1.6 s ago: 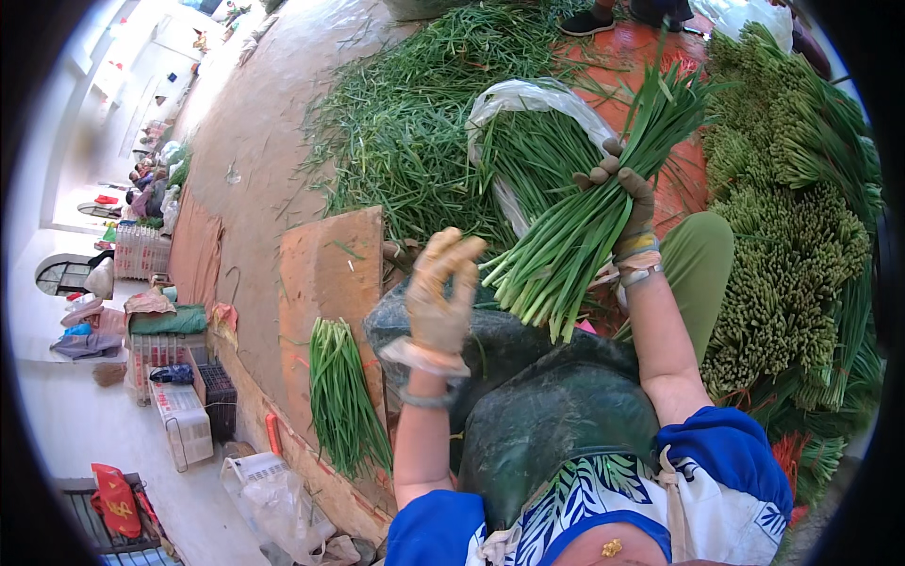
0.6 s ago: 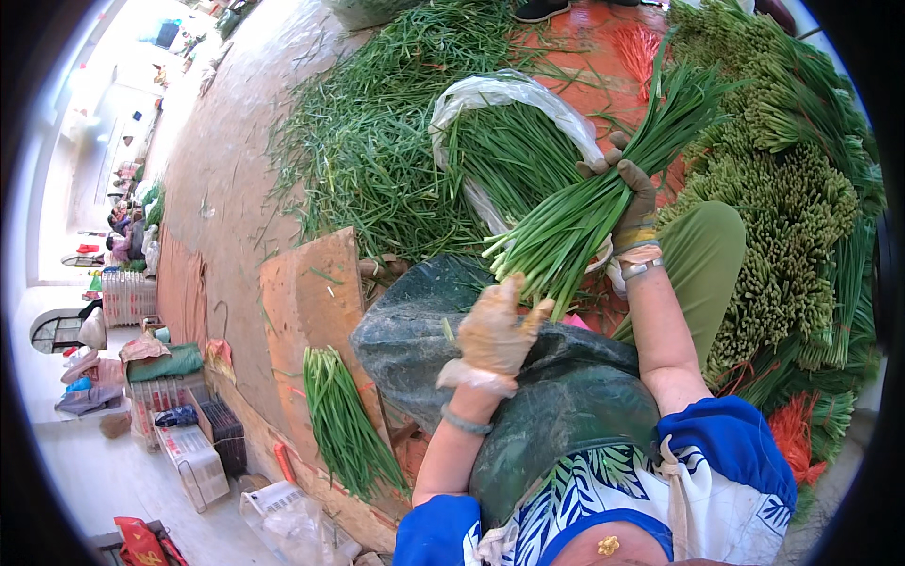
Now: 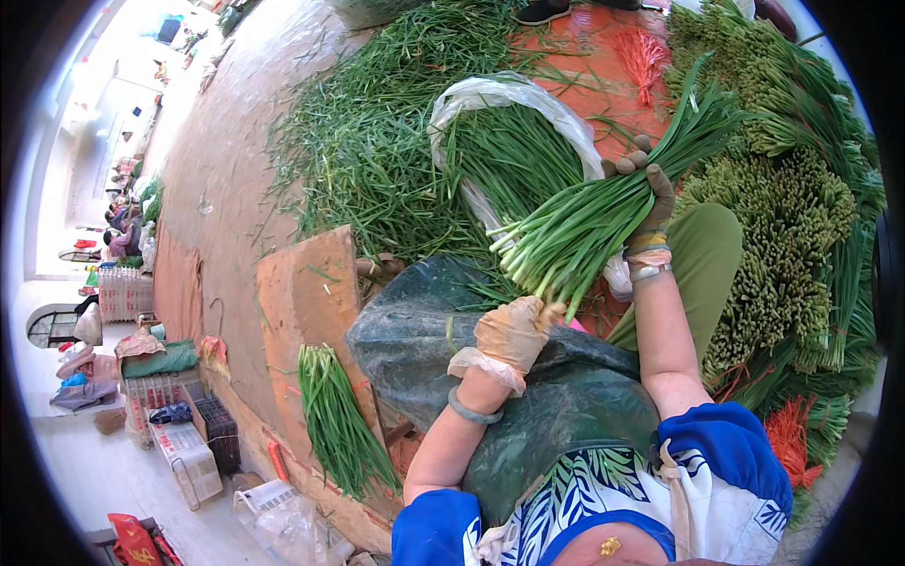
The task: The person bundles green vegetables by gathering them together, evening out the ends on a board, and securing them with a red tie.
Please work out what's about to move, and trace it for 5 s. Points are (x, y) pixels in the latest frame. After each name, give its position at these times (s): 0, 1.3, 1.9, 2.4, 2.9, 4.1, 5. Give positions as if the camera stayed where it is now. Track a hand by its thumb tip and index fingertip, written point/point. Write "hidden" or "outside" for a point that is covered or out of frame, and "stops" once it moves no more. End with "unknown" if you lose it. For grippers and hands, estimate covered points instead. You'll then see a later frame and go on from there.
bunch of green garlic chives: (605, 207) (485, 246) (358, 322) (343, 324) (336, 324) (379, 244) (353, 362)
left hand: (555, 312)/(534, 311) (358, 318)/(386, 267) (385, 363)/(410, 334) (377, 363)/(399, 323) (380, 364)/(394, 331) (411, 302)/(342, 280) (375, 374)/(384, 320)
right hand: (654, 169)/(642, 143) (499, 160)/(446, 141) (356, 303)/(362, 277) (359, 322)/(359, 276) (402, 362)/(374, 325) (381, 284)/(373, 270) (403, 386)/(389, 385)

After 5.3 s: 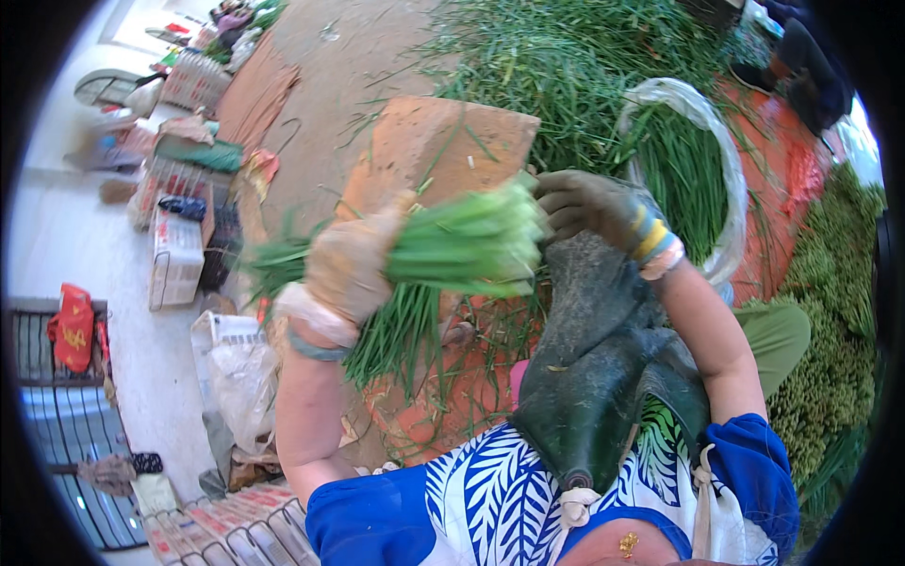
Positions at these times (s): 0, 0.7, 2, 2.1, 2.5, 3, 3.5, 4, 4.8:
bunch of green garlic chives: (403, 252) (397, 283) (366, 292) stops
left hand: (395, 253)/(406, 198) (372, 294)/(344, 245) (655, 163)/(657, 118) (652, 167)/(654, 122) (660, 179)/(666, 137) (654, 218)/(658, 188) (693, 238)/(694, 246) (650, 246)/(652, 249) (658, 218)/(667, 235)
right hand: (566, 192)/(531, 193) (703, 217)/(690, 211) (646, 261)/(674, 247) (645, 259)/(670, 249) (668, 249)/(681, 236) (680, 272)/(697, 257) (671, 264)/(685, 252) (670, 277)/(682, 269) (665, 260)/(667, 263)

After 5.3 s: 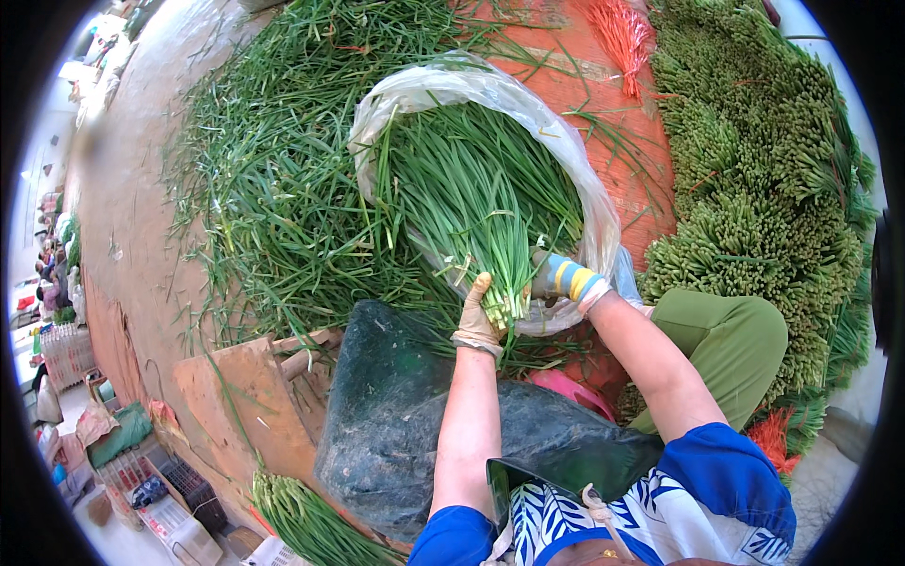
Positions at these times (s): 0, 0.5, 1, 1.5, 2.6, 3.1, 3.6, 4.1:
bunch of green garlic chives: (474, 219) (459, 222) (500, 237) (547, 292) (154, 475) (126, 543) hidden hidden
left hand: (483, 275)/(506, 267) (497, 286)/(502, 279) (558, 384)/(541, 336) (545, 492)/(478, 370) (153, 492)/(144, 483) unknown
right hand: (520, 297)/(520, 271) (546, 334)/(524, 299) (596, 300)/(519, 249) (551, 366)/(514, 262) (227, 480)/(162, 438) (312, 374)/(315, 367) (279, 526)/(259, 520) (336, 518)/(340, 458)

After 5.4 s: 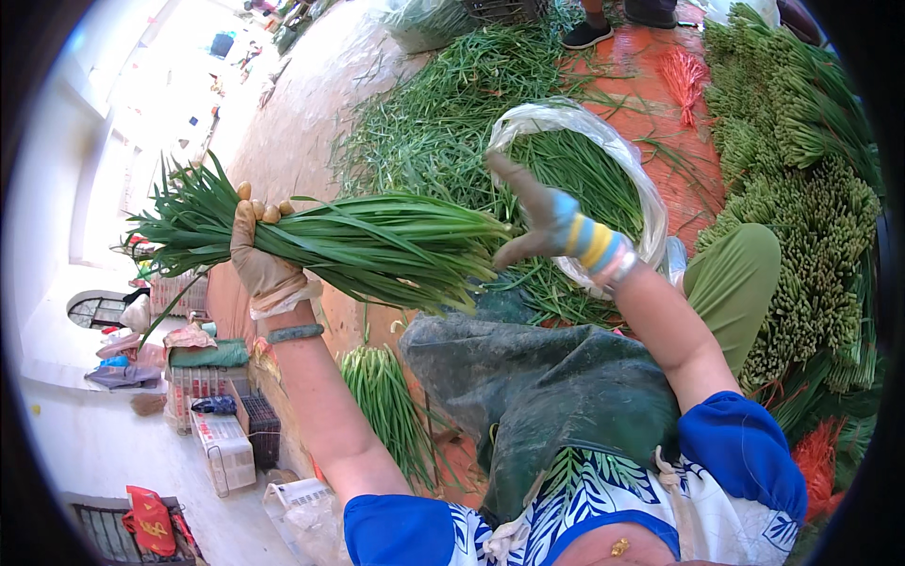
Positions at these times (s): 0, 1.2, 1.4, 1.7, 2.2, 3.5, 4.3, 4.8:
bunch of green garlic chives: (337, 241) (312, 294) (280, 316) (300, 329) (398, 335) (427, 312) (430, 315) (422, 318)
left hand: (239, 205)/(244, 186) (188, 240)/(183, 232) (143, 269)/(142, 293) (170, 281)/(162, 277) (314, 345)/(305, 335) (373, 354)/(379, 344) stops
right hand: (498, 258)/(494, 153) (479, 349)/(446, 313) (532, 323)/(530, 316) (424, 252)/(391, 176) (555, 321)/(557, 329) (518, 286)/(523, 252) (556, 294)/(555, 286) (512, 300)/(499, 267)

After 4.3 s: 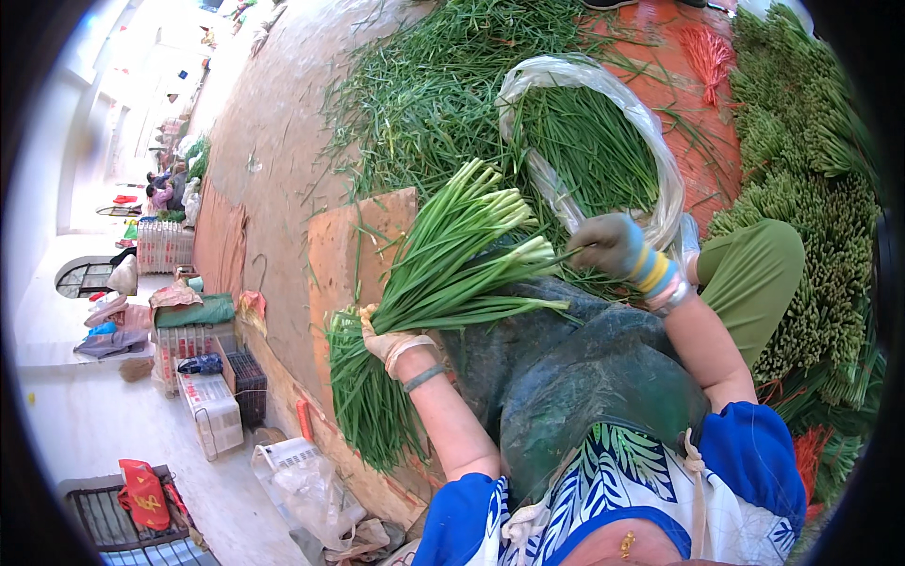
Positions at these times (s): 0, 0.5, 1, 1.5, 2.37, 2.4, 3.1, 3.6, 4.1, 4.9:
bunch of green garlic chives: (427, 275) (418, 277) (427, 275) (432, 272) (430, 277) (435, 271) (436, 271) (442, 259) (442, 257) (411, 281)
left hand: (361, 318)/(363, 305) (360, 321)/(368, 307) (374, 321)/(383, 304) (374, 317)/(384, 300) (377, 316)/(389, 299) (378, 314)/(390, 297) (388, 312)/(398, 292) (387, 304)/(392, 281) (381, 304)/(387, 288) (331, 319)/(316, 306)
right hand: (575, 264)/(575, 255) (529, 267)/(518, 230) (582, 252)/(583, 205) (536, 225)/(530, 237) (545, 256)/(538, 235) (536, 267)/(530, 238) (553, 234)/(539, 243) (521, 338)/(514, 326) (488, 322)/(469, 315) (519, 263)/(518, 220)

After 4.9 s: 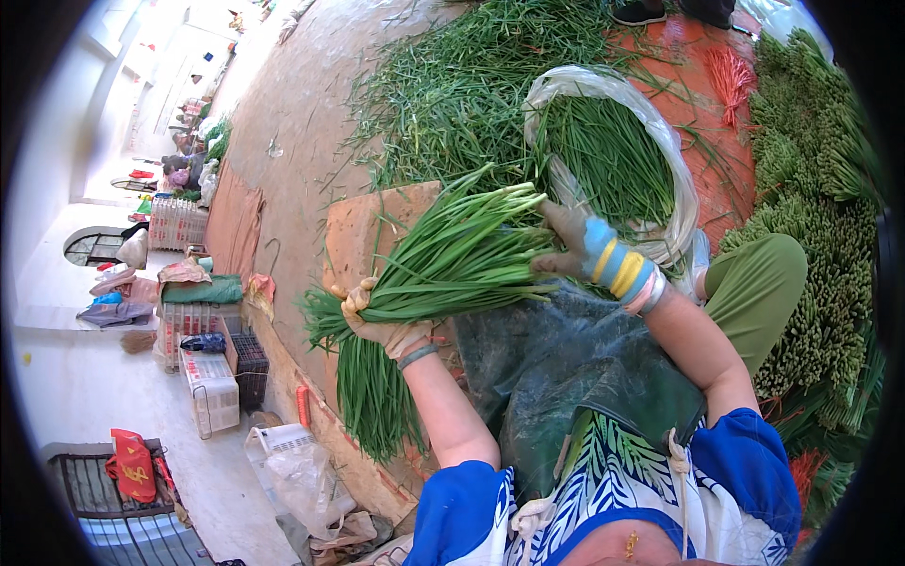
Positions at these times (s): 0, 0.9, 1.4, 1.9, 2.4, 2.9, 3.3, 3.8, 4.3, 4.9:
bunch of green garlic chives: (428, 272) (400, 346) (404, 338) (391, 351) (400, 351) (381, 363) (391, 360) (405, 353) (402, 349) (398, 348)
left hand: (346, 302)/(333, 289) (284, 385)/(270, 389) (303, 378)/(283, 368) (289, 392)/(275, 388) (298, 389)/(287, 384) (289, 411)/(260, 407) (293, 409)/(269, 411) (306, 394)/(286, 393) (318, 397)/(288, 393) (314, 395)/(288, 381)
right hand: (536, 260)/(538, 219) (567, 310)/(557, 287) (550, 352)/(539, 333) (609, 286)/(603, 277) (534, 330)/(526, 322) (572, 291)/(560, 280) (531, 319)/(523, 291) (524, 287)/(521, 296) (584, 263)/(592, 260) (534, 337)/(529, 326)

